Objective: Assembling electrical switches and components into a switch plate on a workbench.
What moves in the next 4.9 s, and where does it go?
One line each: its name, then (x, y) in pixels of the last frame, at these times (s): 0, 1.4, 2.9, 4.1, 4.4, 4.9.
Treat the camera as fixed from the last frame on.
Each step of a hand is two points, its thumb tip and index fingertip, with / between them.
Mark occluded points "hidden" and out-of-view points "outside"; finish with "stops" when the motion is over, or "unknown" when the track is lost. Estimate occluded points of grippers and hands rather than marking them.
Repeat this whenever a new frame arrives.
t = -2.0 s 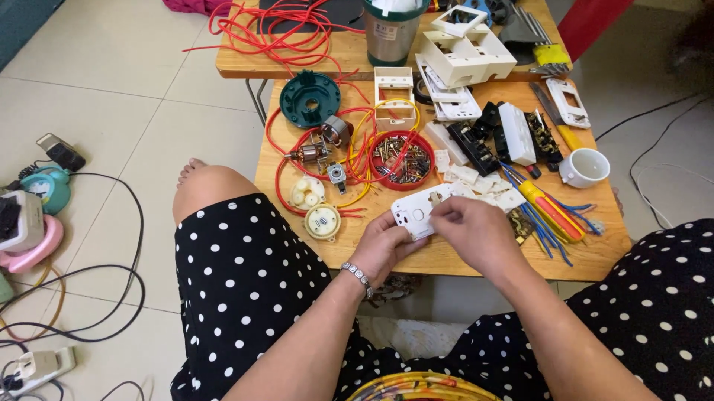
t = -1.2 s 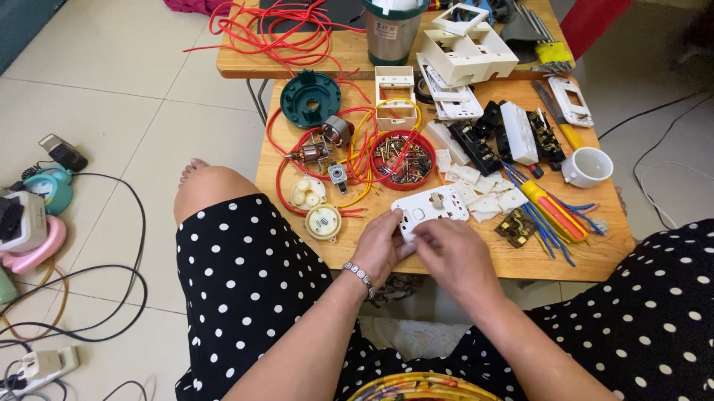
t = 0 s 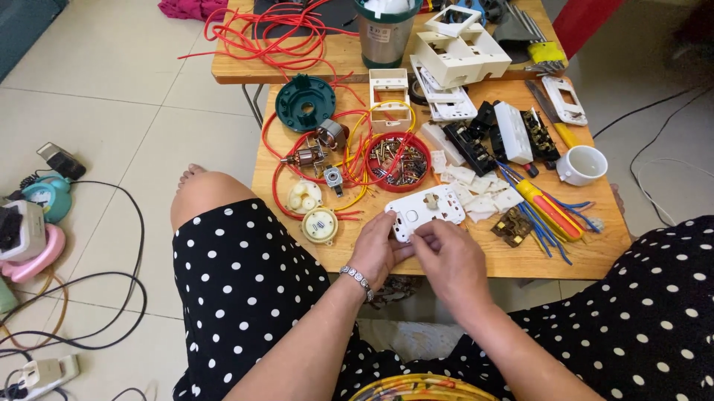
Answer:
left hand: (392, 208)/(401, 209) (411, 222)/(409, 214) (413, 224)/(412, 213) (422, 227)/(416, 214) stops
right hand: (413, 243)/(417, 240) (435, 211)/(433, 204) (429, 205)/(426, 204) (419, 213)/(418, 207) (450, 203)/(451, 197) (453, 200)/(455, 194)

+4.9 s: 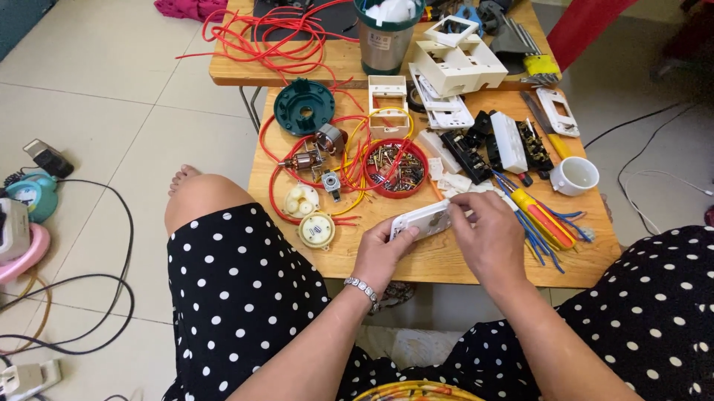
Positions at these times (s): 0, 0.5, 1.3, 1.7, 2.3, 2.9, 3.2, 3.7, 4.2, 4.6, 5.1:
white switch plate: (423, 222) (423, 223) (425, 222) (431, 240) (425, 243) stops
left hand: (418, 233)/(411, 219) (419, 235)/(414, 222) (415, 230)/(411, 219) (432, 242)/(426, 217) (426, 238)/(424, 222) (422, 239)/(414, 213) stops
right hand: (452, 209)/(453, 204) (441, 212)/(446, 206) (458, 202)/(459, 197) (432, 204)/(427, 192) (430, 207)/(426, 200) (424, 216)/(422, 208) (410, 222)/(409, 209) (412, 217)/(413, 211) (422, 215)/(424, 213) (448, 206)/(448, 200) (429, 214)/(431, 207)

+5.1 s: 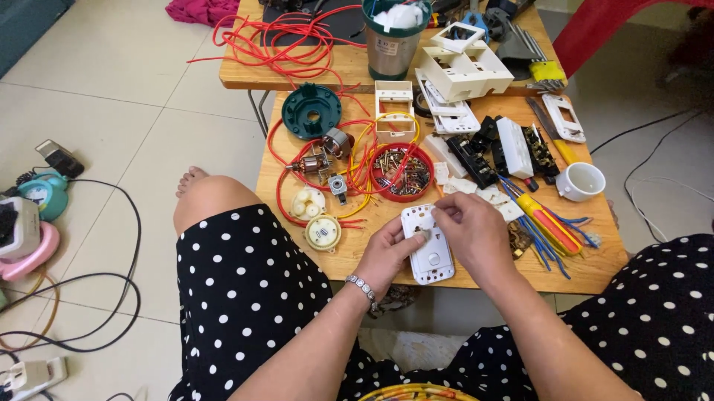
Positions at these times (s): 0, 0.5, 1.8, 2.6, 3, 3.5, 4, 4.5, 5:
small white wipe: (442, 202) (438, 203) (435, 203) hidden hidden hidden hidden hidden (425, 211)

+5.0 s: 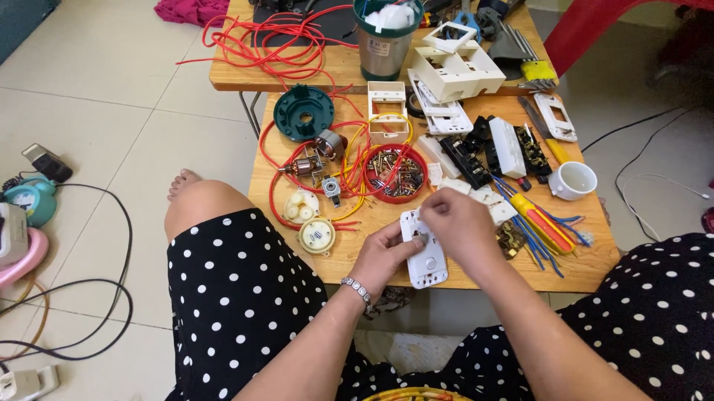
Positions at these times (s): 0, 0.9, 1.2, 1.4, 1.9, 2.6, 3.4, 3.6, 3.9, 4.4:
white switch plate: (424, 248) (423, 251) (425, 251) (426, 250) (424, 260) (422, 265) (426, 251) (427, 256) (426, 248) (417, 245)
left hand: (425, 247)/(418, 219) (424, 246)/(416, 219) (426, 248)/(419, 221) (426, 248)/(419, 222) (426, 248)/(422, 224) (426, 245)/(425, 237) (427, 250)/(420, 222) (426, 249)/(420, 223) (427, 248)/(420, 222) (417, 241)/(414, 224)
right hand: (425, 215)/(425, 211) (416, 221)/(417, 219) (419, 220)/(420, 219) (422, 217)/(420, 218) (403, 224)/(410, 222) (401, 228)/(400, 220) (432, 208)/(431, 208) (409, 211)/(408, 212) (443, 211)/(442, 210) (405, 223)/(401, 214)

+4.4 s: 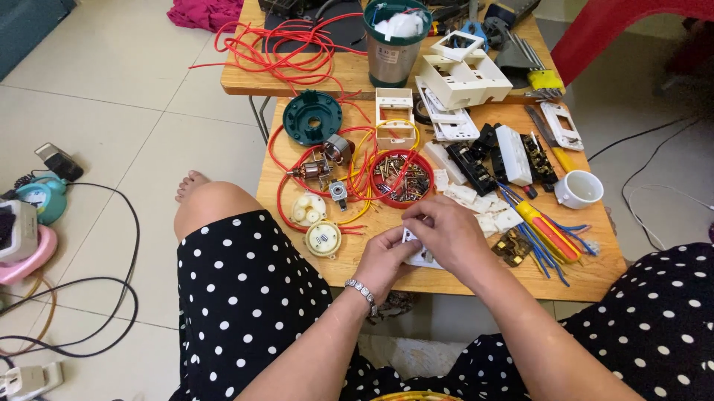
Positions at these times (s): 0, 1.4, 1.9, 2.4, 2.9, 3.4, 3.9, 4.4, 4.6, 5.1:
white switch plate: (421, 250) (425, 239) (420, 239) (434, 238) (431, 233) (427, 232) (427, 231) (431, 232) stops
small white wipe: hidden hidden hidden (471, 221) (477, 227) (473, 236) (479, 228) (466, 228) (468, 225) (471, 226)
left hand: (421, 245)/(418, 229) (413, 240)/(408, 221) (413, 240)/(408, 224) (413, 236)/(407, 222) (407, 227)/(404, 217) (401, 230)/(400, 219) (403, 231)/(401, 217) (410, 234)/(406, 217) (411, 235)/(408, 218) (415, 237)/(410, 220)
right hand: (409, 227)/(405, 219) (426, 226)/(426, 221) (419, 226)/(419, 222) (473, 225)/(472, 218) (469, 238)/(474, 225) (480, 238)/(474, 232) (479, 235)/(484, 223) (466, 235)/(468, 226) (469, 232)/(472, 221) (451, 224)/(453, 218)

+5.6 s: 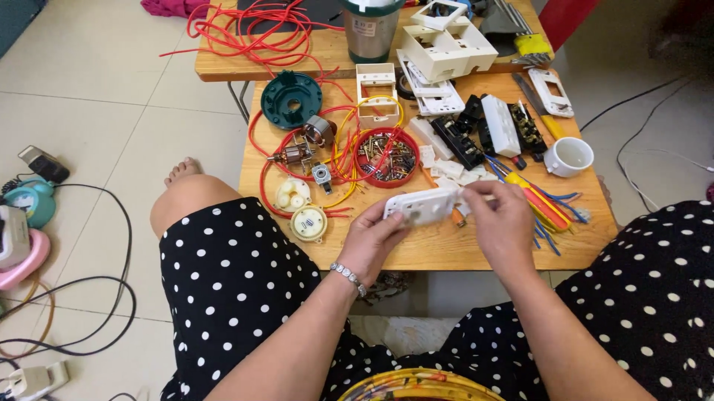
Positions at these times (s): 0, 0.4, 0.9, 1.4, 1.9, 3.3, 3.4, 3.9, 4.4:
white switch plate: (422, 207) (413, 206) (407, 206) stops
small white wipe: (462, 200) (444, 207) (442, 205) (434, 206) (427, 207) hidden hidden (397, 241) hidden
left hand: (403, 216)/(398, 197) (412, 229)/(394, 181) (396, 231)/(381, 191) (396, 230)/(384, 190) (397, 230)/(385, 191) (381, 206)/(387, 188) (378, 204)/(387, 188) (375, 203)/(385, 188) (356, 194)/(383, 187)
right hand: (467, 197)/(469, 191) (448, 209)/(446, 205) (445, 216)/(444, 203) (422, 217)/(421, 215) (432, 210)/(434, 208) (413, 235)/(415, 232) (404, 237)/(407, 235) (399, 246)/(403, 242) (392, 233)/(393, 231)

